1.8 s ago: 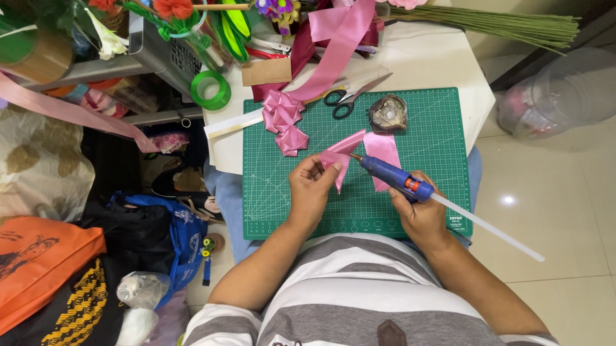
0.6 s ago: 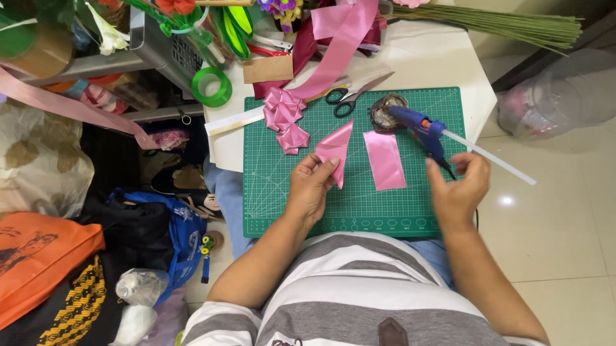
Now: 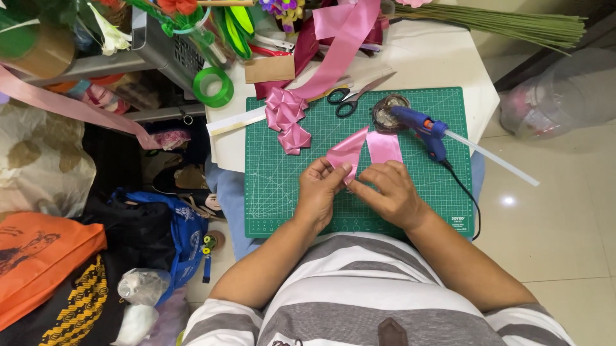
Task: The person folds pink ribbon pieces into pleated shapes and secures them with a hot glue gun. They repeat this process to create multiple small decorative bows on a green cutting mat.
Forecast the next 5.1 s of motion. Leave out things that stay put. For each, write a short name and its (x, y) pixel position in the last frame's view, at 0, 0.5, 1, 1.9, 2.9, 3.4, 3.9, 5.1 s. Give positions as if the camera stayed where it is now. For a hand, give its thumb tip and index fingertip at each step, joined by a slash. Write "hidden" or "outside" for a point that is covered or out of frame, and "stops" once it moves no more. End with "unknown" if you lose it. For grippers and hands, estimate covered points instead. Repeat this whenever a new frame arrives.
folded pink ribbon piece: (346, 154) (349, 155) (352, 156) (361, 162) (360, 167) (359, 186) (355, 188) (347, 184)
left hand: (351, 164)/(344, 159) (353, 168)/(346, 162) (355, 169)/(350, 164) (359, 175)/(354, 166) (360, 179)/(356, 170) (362, 179)/(360, 164) (358, 178)/(356, 160) (348, 170)/(344, 159)
right hand: (351, 184)/(350, 184) (358, 174)/(357, 173) (358, 173)/(364, 172) (355, 180)/(366, 180) (382, 153)/(389, 141) (367, 168)/(379, 151) (368, 172)/(365, 170) (367, 187)/(352, 178)

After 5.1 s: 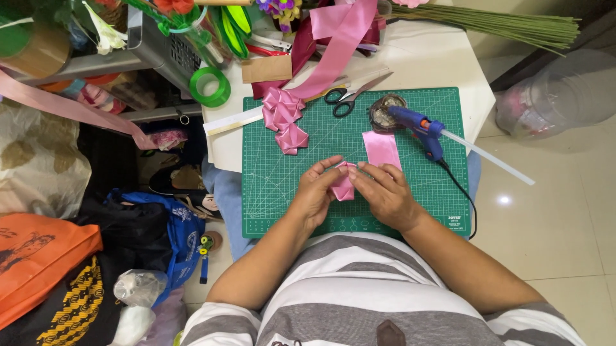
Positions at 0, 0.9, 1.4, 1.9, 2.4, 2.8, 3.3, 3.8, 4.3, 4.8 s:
folded pink ribbon piece: (344, 184) (332, 172) (316, 160) (293, 143) (292, 140) (286, 150) (274, 159) (283, 159) (292, 138) (296, 139)
left hand: (345, 169)/(340, 159) (335, 166)/(323, 144) (325, 177)/(299, 137) (286, 157)/(260, 128) (291, 144)/(286, 145) (271, 137)/(274, 134) (264, 150)/(264, 145) (270, 152)/(270, 145) (173, 153)/(178, 155) (319, 171)/(320, 164)
right hand: (364, 186)/(349, 178) (359, 164)/(360, 142) (325, 157)/(325, 140) (316, 159)/(312, 140) (377, 196)/(380, 188) (363, 182)/(365, 169) (288, 168)/(291, 155) (289, 168)/(293, 143) (304, 143)/(299, 121) (367, 202)/(372, 172)

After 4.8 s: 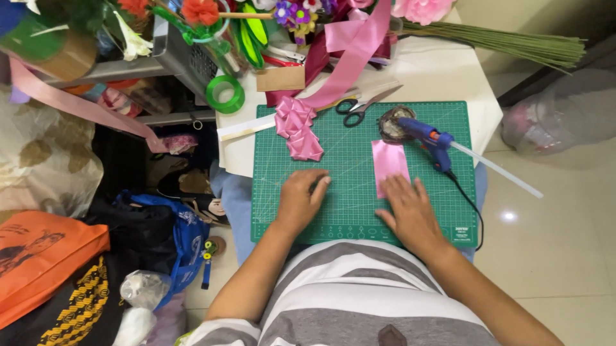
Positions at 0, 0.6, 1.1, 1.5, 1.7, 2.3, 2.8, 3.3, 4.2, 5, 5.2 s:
blue hot glue gun: (428, 136) (428, 136) (428, 136) (428, 136) (428, 136) (428, 136) (428, 136) (425, 137) (411, 197) stops
pink ribbon piece: (391, 166) (375, 186) (375, 187) (375, 188) (373, 189) (360, 172) (363, 181) (346, 144) (335, 143) stops
left hand: (328, 178)/(329, 172) (372, 219)/(373, 187) (373, 221)/(374, 185) (373, 225)/(376, 172) (375, 225)/(377, 170) (348, 183)/(343, 155) (350, 187)/(351, 177) (340, 156)/(345, 145) (329, 156)/(337, 147) stops
right hand: (375, 210)/(380, 181) (379, 218)/(379, 204) (383, 194)/(382, 184) (383, 199)/(397, 166) (381, 197)/(395, 167) (376, 191)/(382, 164) (402, 177)/(414, 169) (419, 151)/(430, 143) (405, 204)/(409, 210) stops

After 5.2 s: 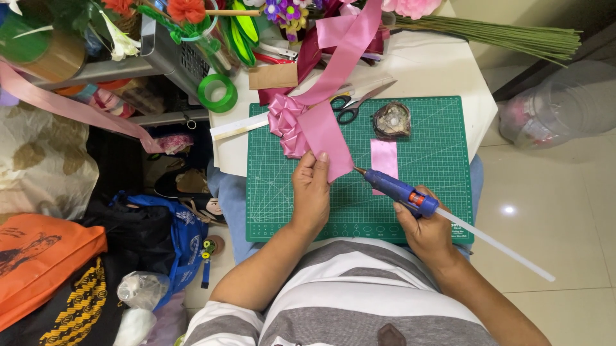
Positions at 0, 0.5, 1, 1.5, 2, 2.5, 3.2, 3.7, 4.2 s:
blue hot glue gun: (401, 193) (423, 175) (426, 161) (428, 161) (428, 160) (424, 130) stops
pink ribbon piece: (325, 141) (343, 151) (358, 160) (360, 161) (362, 162) (352, 160) (340, 154) (365, 170) (368, 174)
left hand: (322, 155)/(330, 144) (334, 161)/(339, 148) (350, 169)/(357, 153) (351, 170)/(358, 155) (351, 171)/(360, 154) (346, 169)/(352, 155) (335, 165)/(339, 153) (359, 177)/(366, 166) (364, 183)/(371, 170)
right hand: (398, 201)/(404, 208) (415, 186)/(417, 192) (423, 170)/(426, 178) (422, 170)/(425, 178) (421, 170)/(426, 180) (421, 139)/(431, 140) (444, 159)/(459, 162) (385, 162)/(387, 154) (383, 159)/(385, 154)

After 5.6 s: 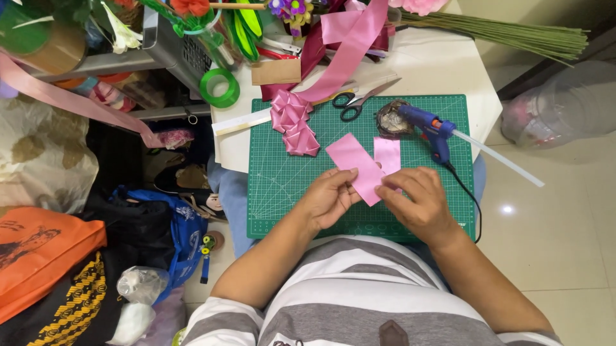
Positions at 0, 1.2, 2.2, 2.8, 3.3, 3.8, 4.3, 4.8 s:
pink ribbon piece: (357, 168) (351, 161) (344, 165) (337, 156) (349, 153) (367, 190) (355, 194) (352, 196)
left hand: (356, 171)/(364, 167) (359, 167)/(365, 161) (371, 174)/(365, 157) (359, 170)/(344, 157) (357, 167)/(347, 146) (360, 194)/(363, 164) (352, 180)/(353, 158) (352, 182)/(354, 158)
right hand: (379, 188)/(379, 193) (375, 171)/(379, 172) (372, 170)/(382, 170) (362, 184)/(366, 184) (369, 180)/(371, 182) (377, 172)/(380, 156) (375, 188)/(368, 186) (374, 194)/(366, 191)

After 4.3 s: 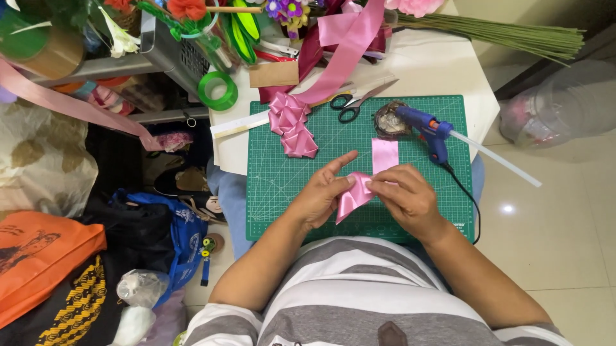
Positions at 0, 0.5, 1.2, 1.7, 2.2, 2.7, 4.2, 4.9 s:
blue hot glue gun: (426, 124) (426, 124) (426, 124) (426, 124) (426, 124) (426, 124) (424, 124) (405, 192)
pink ribbon piece: (353, 194) (350, 196) (352, 196) (357, 187) (361, 180) (371, 174) (348, 154) (341, 146)
left hand: (350, 180)/(352, 159) (351, 182)/(352, 158) (361, 189)/(356, 156) (359, 184)/(342, 149) (363, 179)/(341, 139) (362, 186)/(341, 150) (344, 168)/(324, 139) (336, 165)/(308, 135)
right hand: (374, 189)/(367, 186) (372, 194)/(364, 192) (377, 193)/(364, 194) (376, 183)/(377, 170) (365, 190)/(373, 161) (378, 177)/(395, 161) (419, 143)/(431, 129) (400, 198)/(401, 200)

